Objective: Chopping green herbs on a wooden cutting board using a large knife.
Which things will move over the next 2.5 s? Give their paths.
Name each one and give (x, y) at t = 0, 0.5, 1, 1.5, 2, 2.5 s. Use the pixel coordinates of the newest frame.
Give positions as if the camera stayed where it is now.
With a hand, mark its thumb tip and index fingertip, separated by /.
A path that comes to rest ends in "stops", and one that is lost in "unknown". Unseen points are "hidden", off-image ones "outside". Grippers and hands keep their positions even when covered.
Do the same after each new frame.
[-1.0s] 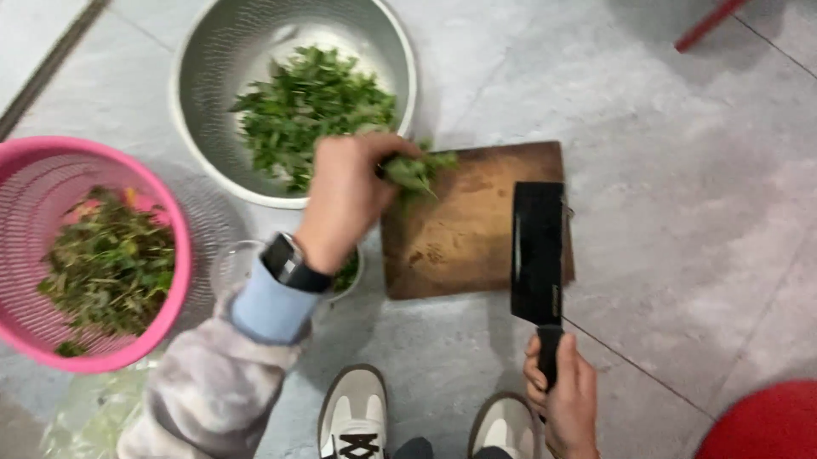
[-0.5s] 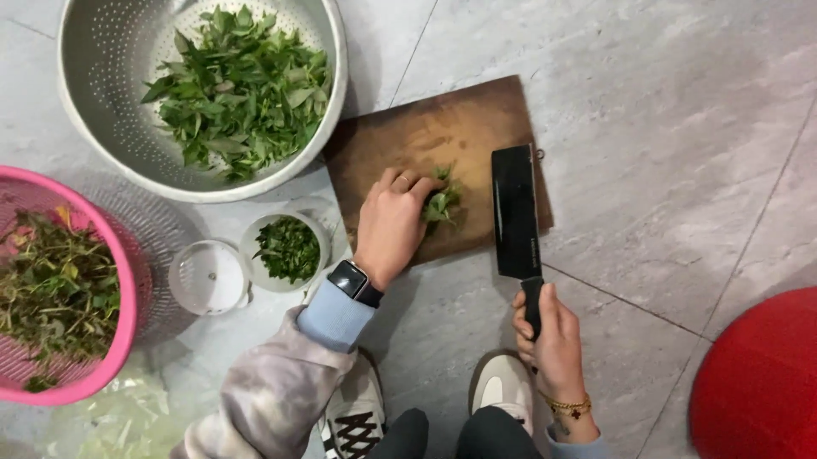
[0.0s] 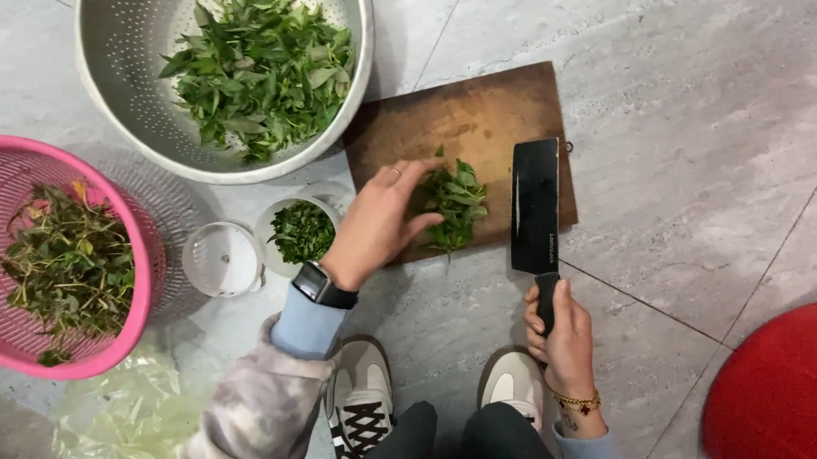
large black knife: (537, 227) (536, 221) (549, 216) (546, 198) stops
handful of green herbs: (452, 201) (451, 197) (449, 192) (449, 192) (449, 192) (439, 185)
left hand: (438, 222)/(441, 158) (455, 201)/(456, 185) (448, 191)/(437, 160) (437, 258)/(382, 177) (426, 230)/(390, 154) (411, 219)/(415, 158)
right hand: (565, 282)/(528, 297) (563, 278)/(527, 292) (580, 257)/(545, 269) (568, 249)/(580, 238) (461, 249)/(494, 167) (443, 219)/(441, 175)

